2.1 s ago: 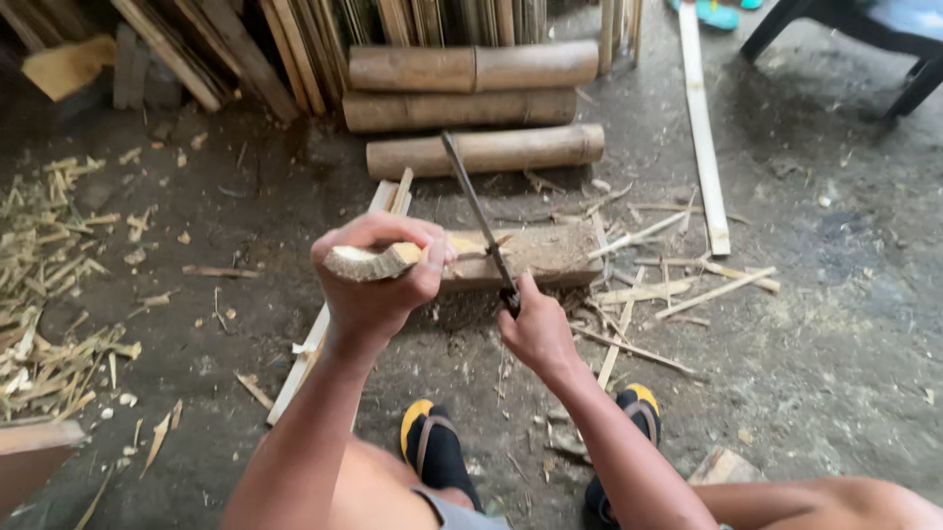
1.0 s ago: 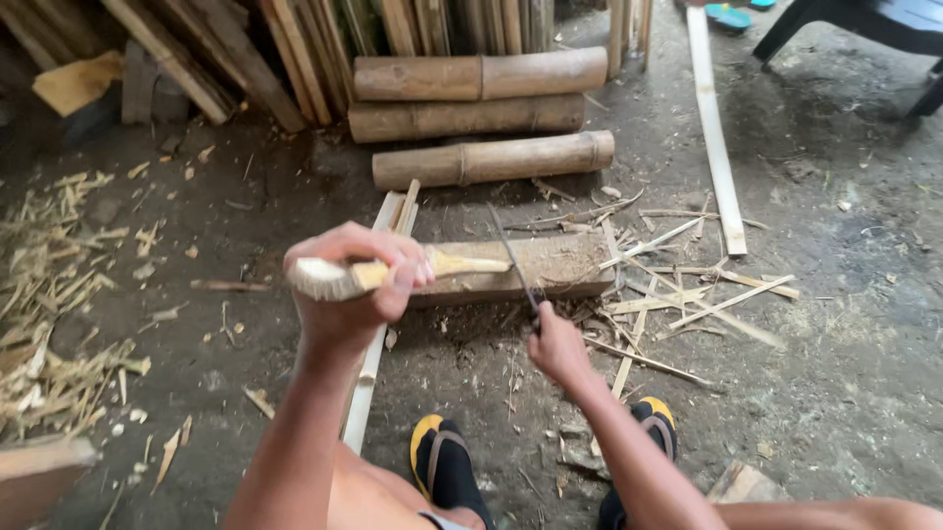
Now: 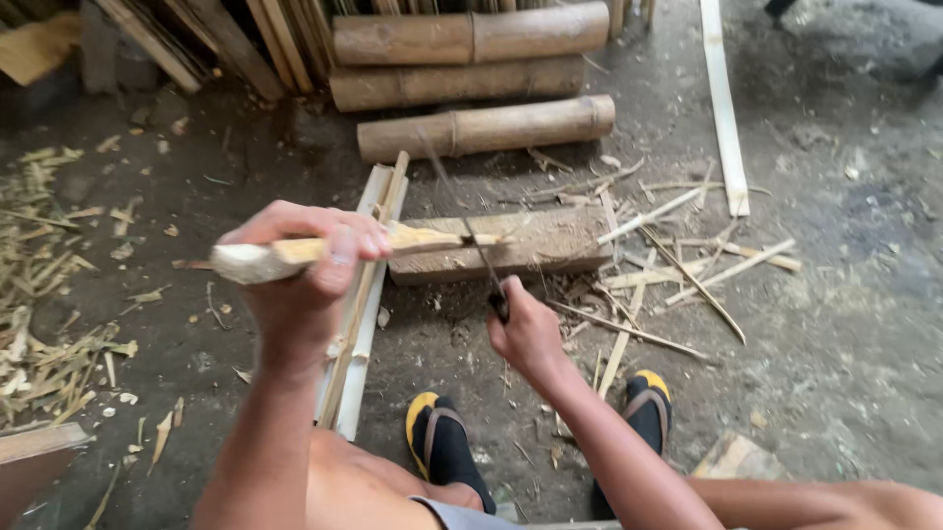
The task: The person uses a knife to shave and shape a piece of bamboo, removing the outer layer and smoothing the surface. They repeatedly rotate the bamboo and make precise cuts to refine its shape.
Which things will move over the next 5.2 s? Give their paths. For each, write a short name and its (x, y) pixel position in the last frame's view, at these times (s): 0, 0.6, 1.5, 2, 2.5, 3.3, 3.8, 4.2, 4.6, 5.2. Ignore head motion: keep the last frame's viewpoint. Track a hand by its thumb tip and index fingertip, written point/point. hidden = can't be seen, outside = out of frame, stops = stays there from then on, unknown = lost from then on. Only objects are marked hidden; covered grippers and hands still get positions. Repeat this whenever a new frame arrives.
machete with blue-tipped handle: (476, 247) (512, 268) (489, 253) (499, 269) (514, 280) (540, 281) (546, 299) stops
wide split bamboo slat: (376, 243) (371, 250) (331, 234) (358, 257) (361, 268) (416, 357) (403, 161) (397, 205) (397, 225) (380, 235)
left hand: (342, 237)/(341, 246) (341, 226)/(339, 242) (280, 203)/(280, 212) (325, 247)/(319, 264) (330, 278)/(318, 278) (468, 303)/(477, 306) (449, 209)/(451, 221) (447, 208)/(456, 212) (404, 195)/(421, 201) (365, 198)/(363, 180)
right hand: (499, 312)/(508, 298) (516, 312)/(531, 299) (504, 311)/(515, 298) (523, 334)/(528, 326) (522, 321)/(535, 305) (542, 340)/(559, 316) (534, 336)/(530, 332) (518, 319)/(517, 325) (520, 325)/(520, 321) (554, 355)/(565, 333)

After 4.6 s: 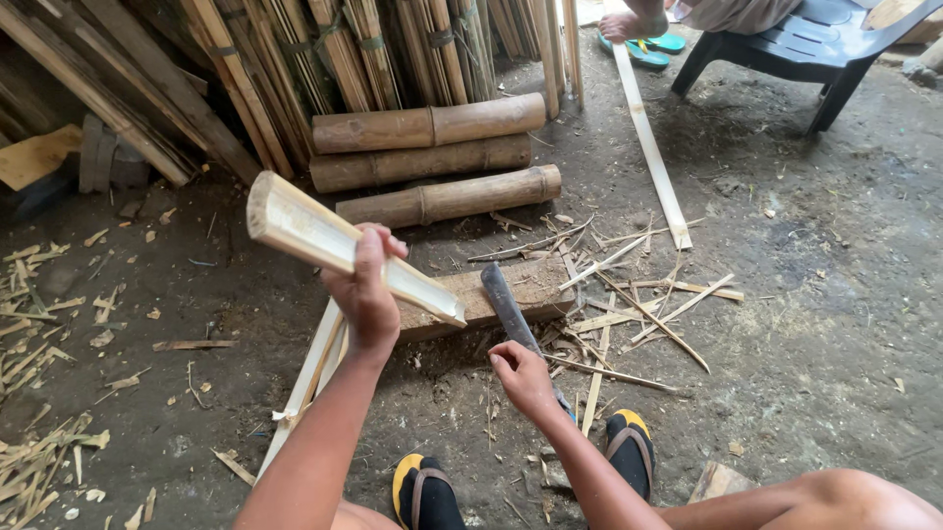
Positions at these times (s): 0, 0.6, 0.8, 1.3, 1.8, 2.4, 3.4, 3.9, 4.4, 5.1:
machete with blue-tipped handle: (520, 331) (522, 339) (524, 342) (442, 320) (389, 320) (437, 319) (432, 317) (446, 311) (428, 314) (478, 337)
wide split bamboo slat: (371, 265) (356, 272) (333, 291) (342, 312) (347, 325) (334, 321) (329, 308) (319, 306) (301, 307) (314, 294)
left hand: (376, 239)/(392, 243) (342, 241)/(340, 226) (267, 251)/(274, 257) (275, 281)/(286, 285) (300, 310)/(300, 313) (278, 303)/(278, 309) (254, 295)/(258, 301) (236, 292)/(237, 295) (214, 285)/(222, 292) (221, 261)/(249, 252)
right hand: (495, 359)/(496, 356) (533, 389)/(542, 366) (523, 380)/(534, 375) (458, 388)/(470, 377) (441, 385)/(447, 371) (442, 361)/(451, 349) (451, 373)/(456, 358) (460, 374)/(465, 357) (453, 378)/(456, 364) (485, 375)/(496, 359)

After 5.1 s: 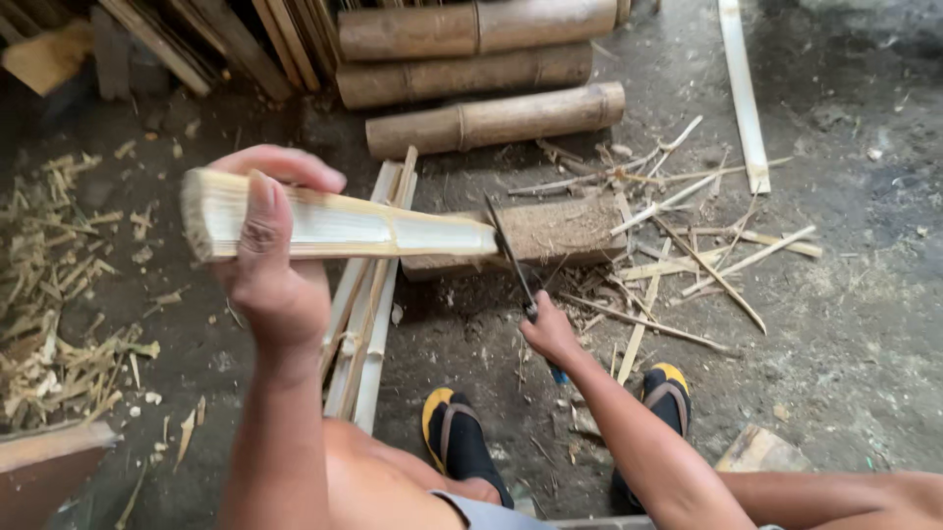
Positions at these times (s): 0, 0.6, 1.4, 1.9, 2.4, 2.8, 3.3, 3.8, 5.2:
machete with blue-tipped handle: (520, 280) (455, 272) (485, 239) (504, 249) (493, 233) (465, 240) (448, 243) (464, 251) (522, 260)
wide split bamboo slat: (361, 228) (416, 294) (364, 247) (356, 235) (345, 222) (341, 229) (323, 236) (333, 233) (339, 219)
left hand: (257, 182)/(288, 172) (385, 302)/(401, 309) (265, 237)/(296, 255) (263, 213)/(289, 234) (273, 195)/(297, 215) (236, 219)/(274, 239) (246, 213)/(274, 232) (235, 222)/(264, 239) (201, 173)/(228, 199)
right hand: (524, 319)/(536, 304) (497, 353)/(507, 337) (493, 301)/(508, 286) (510, 301)/(522, 284) (520, 304)/(524, 289) (490, 314)/(499, 298) (489, 308)/(500, 291) (499, 319)/(509, 309) (532, 305)/(542, 291)

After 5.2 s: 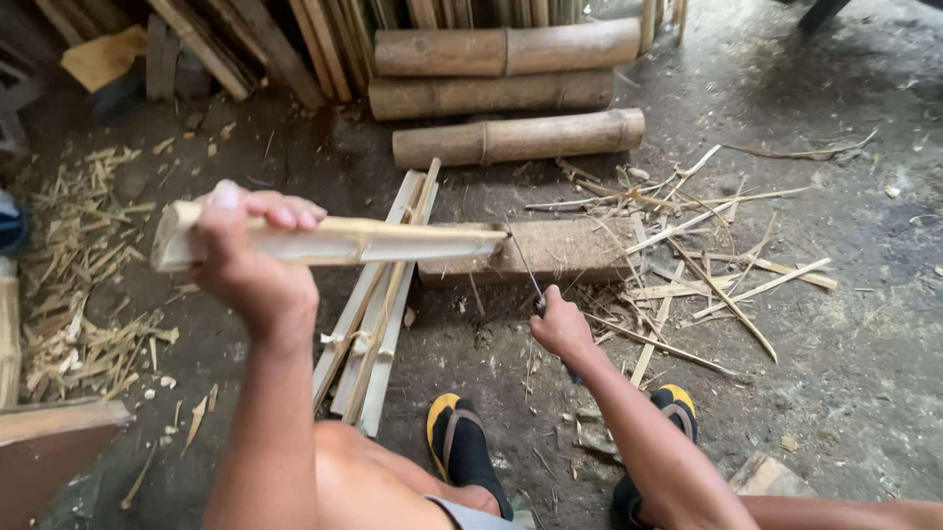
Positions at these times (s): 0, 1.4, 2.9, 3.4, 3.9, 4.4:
machete with blue-tipped handle: (532, 280) (482, 264) (518, 274) (532, 288) (488, 269) (491, 261)
wide split bamboo slat: (354, 241) (397, 247) (379, 226) (380, 231) (399, 248) (385, 230)
left hand: (230, 197)/(252, 222) (389, 243)/(334, 229) (359, 216)/(307, 207) (363, 202)/(328, 205) (385, 224)/(353, 242) (363, 206)/(339, 216)
right hand: (541, 324)/(551, 311) (503, 341)/(516, 331) (522, 316)/(534, 297) (542, 322)/(550, 309) (502, 341)/(515, 331) (523, 330)/(529, 323)

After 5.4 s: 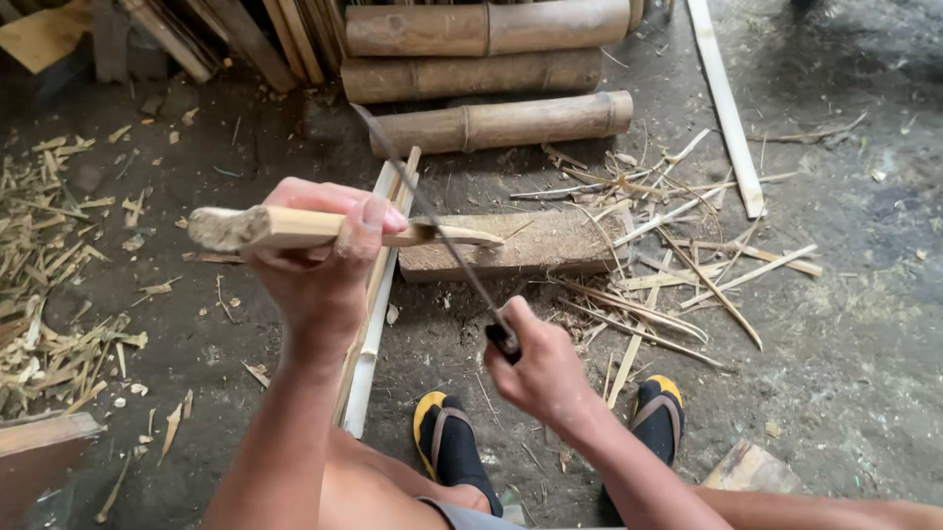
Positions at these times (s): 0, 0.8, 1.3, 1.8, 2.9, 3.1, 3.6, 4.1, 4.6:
machete with blue-tipped handle: (454, 253) (479, 257) (515, 272) (503, 268) (527, 273) stops
wide split bamboo slat: (368, 231) (354, 222) (346, 236) (342, 234) (532, 436) (550, 452) (557, 491) (575, 480) (564, 482)
left hand: (371, 213)/(356, 214) (338, 187)/(332, 203) (312, 200)/(299, 226) (316, 188)/(311, 212) (574, 420)/(569, 375) (599, 458)/(591, 414) (604, 499)/(601, 456) (608, 496)/(607, 449) (608, 511)/(608, 456)
right hand: (500, 340)/(511, 340) (510, 335)/(519, 330) (520, 329)/(531, 310) (516, 330)/(522, 324) (508, 297)/(517, 275) (510, 313)/(521, 289) (516, 317)/(525, 292) (508, 329)/(529, 304) (515, 329)/(529, 305)

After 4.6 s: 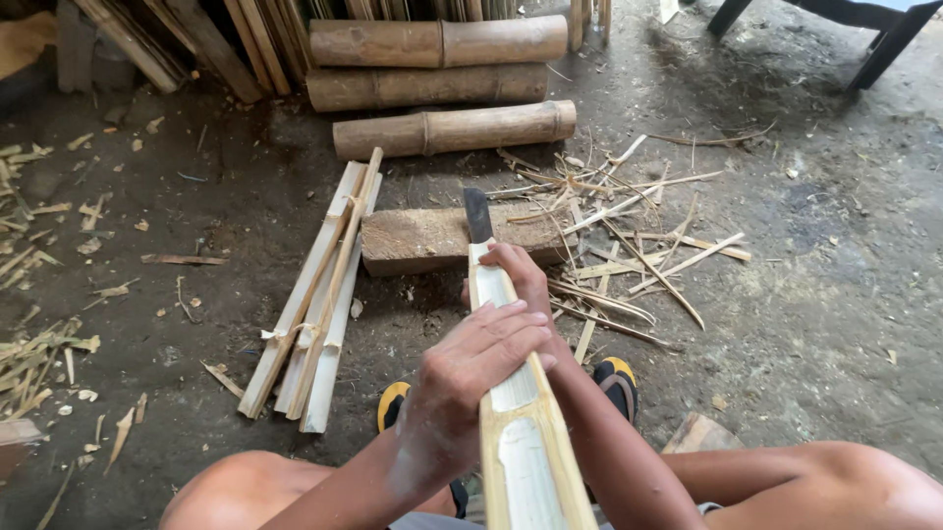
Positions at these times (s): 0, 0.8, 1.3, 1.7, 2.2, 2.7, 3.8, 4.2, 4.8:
wide split bamboo slat: (516, 397) (513, 394) (457, 366) (280, 217) (244, 238) (239, 288) outside outside outside
long split bamboo slat: (337, 280) (337, 280) (337, 280) (337, 280) (337, 280) (337, 280) (337, 280) (289, 262) (331, 209)
left hand: (547, 386)/(545, 335) (549, 375)/(547, 336) (511, 314)/(512, 281) (371, 200)/(379, 202) (370, 237)/(375, 218) (328, 278)/(329, 264) outside (231, 404)/(221, 399) (324, 303)/(333, 318)
right hand: (473, 285)/(485, 261) (478, 272)/(484, 254) (466, 283)/(482, 268) (492, 266)/(513, 241) (465, 262)/(470, 240) (409, 287)/(413, 272) (219, 488)/(214, 472) (263, 376)/(260, 373) (361, 253)/(356, 253)

